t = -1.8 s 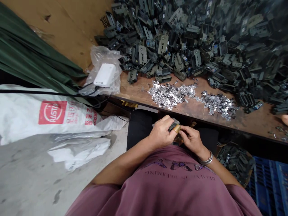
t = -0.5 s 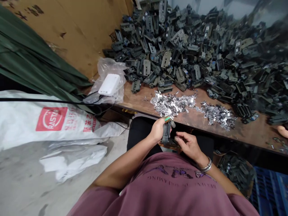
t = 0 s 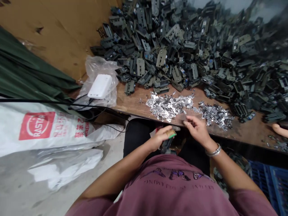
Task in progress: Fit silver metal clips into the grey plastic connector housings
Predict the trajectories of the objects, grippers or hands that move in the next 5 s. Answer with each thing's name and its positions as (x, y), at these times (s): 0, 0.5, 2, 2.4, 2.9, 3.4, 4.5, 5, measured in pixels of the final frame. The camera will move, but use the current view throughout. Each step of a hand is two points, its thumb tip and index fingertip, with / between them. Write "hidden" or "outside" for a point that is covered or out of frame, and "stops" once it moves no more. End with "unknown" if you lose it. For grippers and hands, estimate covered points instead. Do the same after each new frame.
grey plastic connector housing: (168, 139) (178, 139) (189, 134) (195, 136) (193, 138) (185, 138) (182, 140) (182, 140)
grey plastic connector housing: (177, 86) (177, 86) (177, 92) stops
left hand: (175, 132)/(177, 133) (183, 143)/(183, 138) (190, 129)/(187, 126) (202, 138)/(195, 130) (196, 130)/(199, 134) (185, 130)/(191, 134) (184, 133)/(188, 138) (184, 134)/(189, 139)
right hand: (184, 122)/(183, 117) (181, 90)/(182, 84) (244, 145)/(242, 142) (269, 144)/(267, 141) (257, 137)/(254, 137) (198, 137)/(196, 137) (195, 139)/(192, 139) (194, 139)/(191, 139)

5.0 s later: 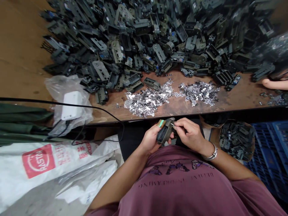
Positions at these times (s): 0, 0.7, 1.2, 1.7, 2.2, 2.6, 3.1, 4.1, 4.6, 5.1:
grey plastic connector housing: (165, 131) (166, 132) (169, 134) (172, 132) (171, 138) (173, 134) (176, 133) (178, 127) (180, 126) (180, 125)
left hand: (166, 124)/(173, 128) (166, 125)/(174, 128) (170, 127)/(174, 130) (180, 139)/(173, 130) (172, 130)/(177, 132) (180, 142)/(179, 136) (183, 139)/(176, 132) (186, 132)/(181, 126) (187, 129)/(181, 124) (189, 131)/(182, 124)
right hand: (176, 126)/(172, 127) (177, 125)/(174, 126) (176, 129)/(174, 132) (179, 132)/(178, 134) (184, 132)/(174, 123) (177, 135)/(173, 130) (177, 134)/(177, 126) (194, 130)/(190, 125) (275, 97)/(272, 94) (255, 93)/(251, 93)

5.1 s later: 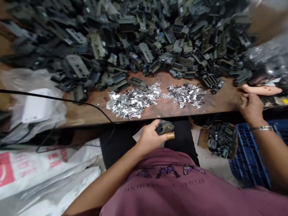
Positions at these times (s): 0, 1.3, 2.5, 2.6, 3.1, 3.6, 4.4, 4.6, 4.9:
grey plastic connector housing: (165, 128) (166, 149) (171, 159) (171, 159) (166, 145) (167, 147) (153, 140) (152, 141) (149, 142)
left hand: (173, 134)/(167, 127) (173, 156)/(160, 153) (175, 165)/(165, 161) (174, 164)/(165, 160) (167, 150)/(161, 146) (165, 150)/(160, 151) (158, 144)/(152, 140) (155, 143)/(150, 141) (152, 146)/(146, 143)
right hand: (235, 98)/(232, 97) (165, 142)/(170, 142) (170, 158)/(176, 156) (169, 159)/(175, 157) (169, 159)/(163, 137) (165, 158)/(171, 148) (157, 147)/(154, 131) (154, 148)/(150, 132) (152, 145)/(148, 137)

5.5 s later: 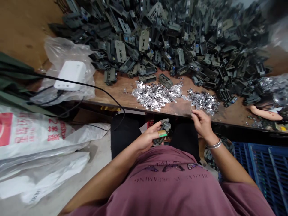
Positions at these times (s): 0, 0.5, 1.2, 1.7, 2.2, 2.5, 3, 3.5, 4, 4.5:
grey plastic connector housing: (162, 131) (166, 127) (169, 129) (164, 132) (163, 133) (163, 132) (161, 132) (157, 129) (161, 128) (164, 127)
silver metal clip: hidden (188, 109) (177, 123) (172, 131) (171, 132) (171, 127) hidden hidden hidden hidden
left hand: (166, 133)/(170, 123) (169, 130)/(169, 125) (174, 133)/(172, 123) (172, 139)/(169, 129) (172, 140)/(166, 131) (172, 138)/(164, 129) (167, 129)/(167, 122) (162, 120)/(160, 121) (167, 121)/(165, 121) (172, 128)/(169, 120)
right hand: (191, 116)/(188, 112) (190, 109)/(189, 110) (180, 125)/(178, 128) (178, 134)/(171, 135) (176, 135)/(171, 136) (173, 129)/(171, 126) (169, 123)/(166, 119) (178, 108)/(178, 109) (178, 105)/(178, 107) (168, 122)/(167, 124)

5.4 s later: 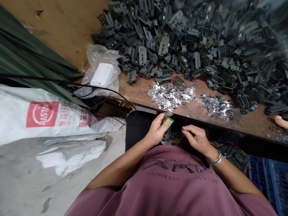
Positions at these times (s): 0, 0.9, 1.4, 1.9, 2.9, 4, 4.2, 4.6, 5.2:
grey plastic connector housing: (180, 83) (180, 83) (175, 117) (192, 119) (188, 123) (183, 124) (179, 126) (179, 127) (175, 123)
left hand: (171, 121)/(169, 123) (177, 122)/(173, 125) (168, 115)/(177, 125) (190, 122)/(186, 118) (192, 126)/(184, 114) (188, 132)/(186, 121) (185, 134)/(183, 123) (186, 136)/(180, 125) (180, 121)/(181, 117)
right hand: (184, 132)/(181, 131) (181, 88)/(186, 80) (184, 118)/(181, 109) (204, 107)/(203, 109) (191, 130)/(189, 122) (194, 125)/(190, 127) (194, 130)/(188, 131) (188, 125)/(186, 122) (189, 103)/(187, 104)

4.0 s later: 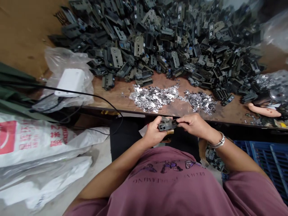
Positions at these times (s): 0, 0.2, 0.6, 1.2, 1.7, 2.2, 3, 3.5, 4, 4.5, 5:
grey plastic connector housing: (167, 125) (163, 127) (161, 129) (158, 124) (161, 123) (163, 125) (155, 128) hidden hidden hidden hidden
grey plastic connector housing: (144, 82) (144, 82) (144, 82) (144, 82) (144, 82) (144, 82) (144, 82) (144, 82) (144, 82) (151, 89) (163, 117)
left hand: (173, 131)/(170, 121) (171, 134)/(168, 124) (171, 136)/(165, 127) (164, 122)/(166, 117) (168, 123)/(166, 117) (168, 130)/(164, 124) (166, 128)/(161, 129) unknown
right hand: (178, 124)/(175, 126) (178, 129)/(173, 131) (172, 125)/(171, 122) (173, 103)/(171, 103) (172, 115)/(173, 115) (170, 125)/(165, 124) (171, 127)/(167, 120) (169, 123)/(166, 122) (154, 87)/(152, 80) (158, 86)/(156, 88) (184, 100)/(183, 99)

